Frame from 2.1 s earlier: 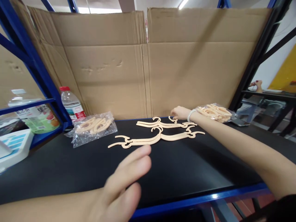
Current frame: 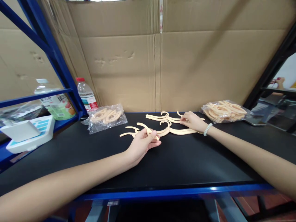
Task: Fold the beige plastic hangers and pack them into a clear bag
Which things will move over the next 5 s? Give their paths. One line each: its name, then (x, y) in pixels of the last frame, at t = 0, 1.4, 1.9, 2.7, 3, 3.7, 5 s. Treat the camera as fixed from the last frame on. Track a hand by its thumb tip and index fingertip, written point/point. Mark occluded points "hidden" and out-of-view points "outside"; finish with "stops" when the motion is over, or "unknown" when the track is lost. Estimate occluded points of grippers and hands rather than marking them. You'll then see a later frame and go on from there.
beige folding hanger: (167, 120) (181, 120) (181, 119) (182, 122) (182, 122) (182, 122) (176, 125)
small beige hanger end piece: (147, 129) (136, 126) (134, 126) (134, 124) (135, 125) (134, 126) (130, 126)
left hand: (158, 131)/(156, 134) (148, 132)/(144, 134) (149, 134)/(142, 135) (147, 131)/(143, 132) (147, 133)/(144, 134) (149, 133)/(142, 134) (145, 135)/(138, 134)
right hand: (181, 122)/(181, 124) (195, 127)/(192, 128) (195, 125)/(191, 123) (197, 124)/(193, 123) (197, 125)/(192, 123) (196, 124)/(191, 123) (193, 128)/(188, 127)

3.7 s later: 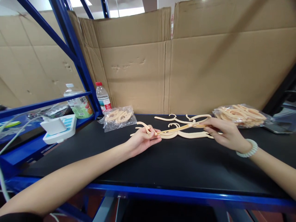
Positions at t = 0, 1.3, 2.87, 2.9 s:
beige folding hanger: (191, 125) (185, 128) (178, 138) (178, 138)
small beige hanger end piece: (145, 126) (140, 126) (137, 143) (137, 144)
left hand: (158, 134)/(152, 135) (154, 136)/(148, 134) (171, 172)/(175, 148) (170, 171)/(174, 147)
right hand: (206, 128)/(200, 127) (203, 132)/(197, 130) (198, 138)/(197, 141) (198, 138)/(197, 141)

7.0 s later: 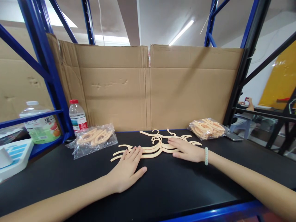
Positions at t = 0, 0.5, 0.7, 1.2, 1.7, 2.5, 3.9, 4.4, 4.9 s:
beige folding hanger: (158, 135) (158, 135) (158, 135) (158, 135) (159, 136) (158, 137) (167, 154) (167, 158) (165, 155)
small beige hanger end piece: (172, 133) (170, 133) (171, 132) (163, 125) (140, 152) (117, 147) (119, 152) (118, 152) (114, 152)
left hand: (145, 169)/(143, 151) (154, 183)/(166, 179) (153, 182)/(166, 178) (153, 172)/(160, 163) (149, 157)/(150, 160) (132, 150)/(126, 154) (130, 160)/(127, 162) (132, 162)/(126, 162) (131, 162)/(121, 161)
right hand: (173, 155)/(168, 141) (170, 134)/(174, 134) (170, 133)/(172, 132) (164, 127)/(163, 128) (153, 134)/(153, 137) (171, 141)/(173, 142) (175, 154)/(170, 153) (175, 158)/(170, 157) (172, 160)/(168, 158)

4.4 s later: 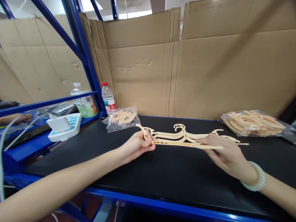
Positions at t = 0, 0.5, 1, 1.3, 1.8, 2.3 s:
beige folding hanger: (195, 145) (194, 142) (191, 130) (194, 124) (184, 141) (183, 139)
small beige hanger end piece: (143, 131) (140, 129) (136, 132) (139, 132) (143, 138) (143, 136)
left hand: (157, 142)/(150, 141) (155, 142)/(146, 140) (157, 139)/(148, 138) (167, 159)/(163, 163) (168, 175)/(177, 162) (168, 171)/(177, 153)
right hand: (205, 147)/(198, 144) (200, 148)/(196, 145) (200, 142)/(196, 139) (202, 136)/(199, 136) (196, 145)/(194, 149) (192, 147)/(190, 132)

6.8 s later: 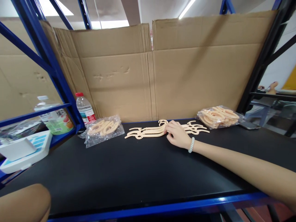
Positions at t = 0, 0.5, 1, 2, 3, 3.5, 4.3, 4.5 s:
beige folding hanger: (166, 133) (166, 133) (166, 132) (167, 131) (168, 128) (166, 129) (158, 129) (158, 128)
right hand: (170, 134)/(166, 135) (171, 134)/(166, 136) (172, 135)/(171, 125) (178, 134)/(175, 133) (179, 137)/(181, 138) (178, 138)/(180, 140) (180, 134)/(180, 133) (182, 130)/(182, 130)

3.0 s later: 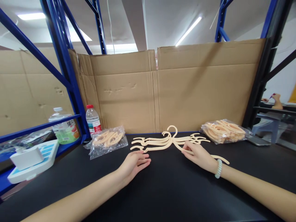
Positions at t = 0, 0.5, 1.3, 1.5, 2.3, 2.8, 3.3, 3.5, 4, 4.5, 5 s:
beige folding hanger: (172, 141) (170, 142) (162, 142) (163, 141) (164, 143) (162, 142) (166, 173) (160, 176) (163, 174) (166, 172) (166, 173)
left hand: (146, 156)/(144, 151) (148, 157)/(142, 144) (146, 152)/(146, 152) (146, 152)/(146, 151) (145, 153)/(146, 152) (145, 152)/(145, 150) (152, 152)/(149, 150) (156, 155)/(154, 152) (160, 161)/(159, 158) (161, 163)/(157, 163) (162, 167)/(163, 162)
right hand: (184, 151)/(186, 153) (182, 153)/(185, 155) (184, 148)/(184, 147) (186, 144)/(187, 144) (187, 145)/(186, 145) (182, 149)/(181, 142) (181, 153)/(183, 148) (178, 165)/(174, 162) (181, 178)/(165, 163) (182, 180)/(165, 159) (178, 177)/(163, 162)

